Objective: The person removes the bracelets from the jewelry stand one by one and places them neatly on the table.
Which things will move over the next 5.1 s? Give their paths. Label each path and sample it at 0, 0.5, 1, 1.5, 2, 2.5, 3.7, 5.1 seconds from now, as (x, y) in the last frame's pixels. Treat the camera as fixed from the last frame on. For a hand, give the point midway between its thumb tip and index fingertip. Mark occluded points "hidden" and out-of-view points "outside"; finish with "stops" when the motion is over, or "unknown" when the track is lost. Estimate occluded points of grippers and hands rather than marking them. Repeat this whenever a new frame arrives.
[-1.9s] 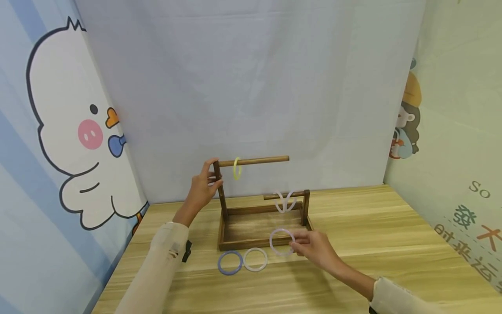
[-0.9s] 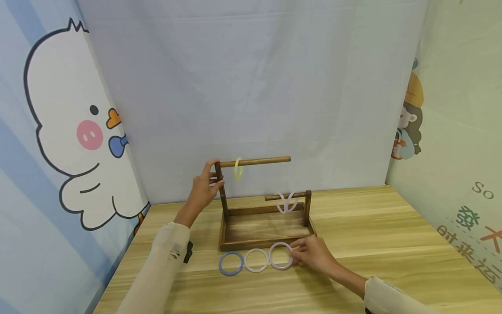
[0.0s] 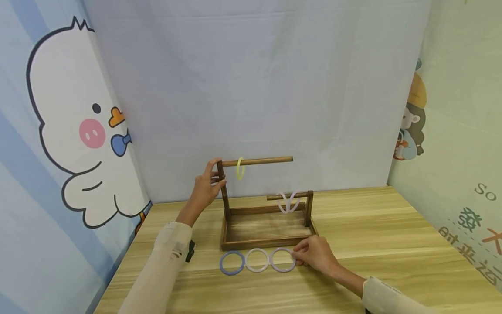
right hand: (288, 247) (288, 247) (287, 241) (275, 226) (265, 217) (257, 209) (240, 182) (233, 174)

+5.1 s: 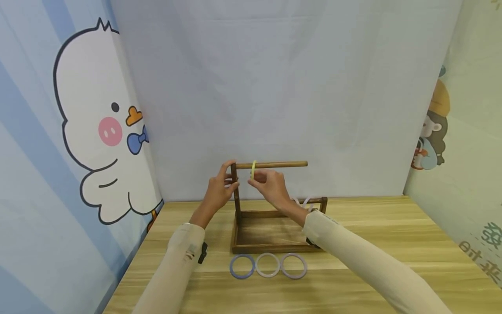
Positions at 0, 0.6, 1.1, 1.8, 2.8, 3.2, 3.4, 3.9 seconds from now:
yellow bracelet: (253, 171) (256, 171) (260, 171) (273, 172) (298, 172) (303, 171) (306, 171) (313, 171)
right hand: (246, 177) (252, 176) (257, 177) (272, 176) (298, 176) (302, 174) (304, 174) (311, 174)

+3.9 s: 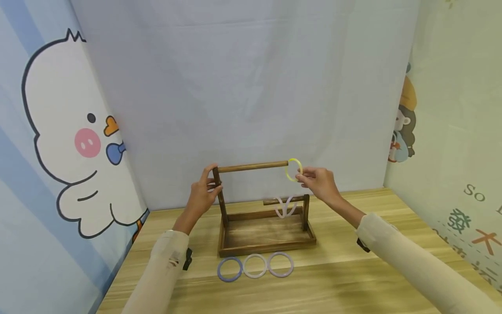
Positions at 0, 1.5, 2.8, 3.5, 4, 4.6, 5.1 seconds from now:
yellow bracelet: (293, 170) (306, 215) (309, 254) (307, 260) stops
right hand: (291, 174) (310, 209) (309, 242) (309, 249) (309, 248) (308, 243) (300, 233)

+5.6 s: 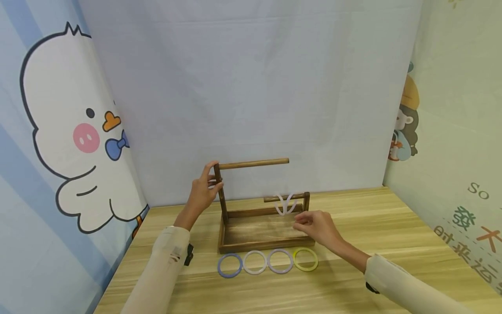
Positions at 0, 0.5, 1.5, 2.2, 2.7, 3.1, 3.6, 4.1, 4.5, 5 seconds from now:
pale pink bracelet: (281, 205) (281, 205) (278, 205) (269, 206) (263, 208) (259, 214) (253, 227) (249, 241) (246, 254) (244, 267)
right hand: (288, 219) (282, 213) (274, 210) (269, 211) (264, 211) (263, 215) (257, 227) (255, 240) (252, 249) (251, 259)

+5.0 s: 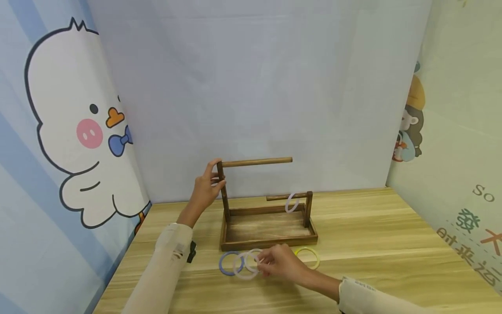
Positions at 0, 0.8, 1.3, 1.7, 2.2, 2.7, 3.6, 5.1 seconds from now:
pale pink bracelet: (246, 266) (245, 280) (246, 283) (245, 283) (245, 286) stops
right hand: (253, 258) (252, 268) (252, 268) (252, 268) (253, 267) (254, 267) (264, 254) (283, 219)

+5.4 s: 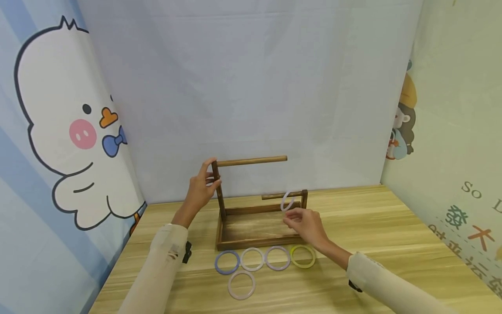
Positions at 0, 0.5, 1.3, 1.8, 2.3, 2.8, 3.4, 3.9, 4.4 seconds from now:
pale lavender bracelet: (287, 201) (287, 201) (286, 201) (283, 201) (276, 203) (269, 204) (263, 205) (259, 212) (260, 226)
right hand: (279, 214) (277, 209) (273, 204) (275, 205) (274, 205) (269, 206) (264, 206) (264, 209) (265, 219)

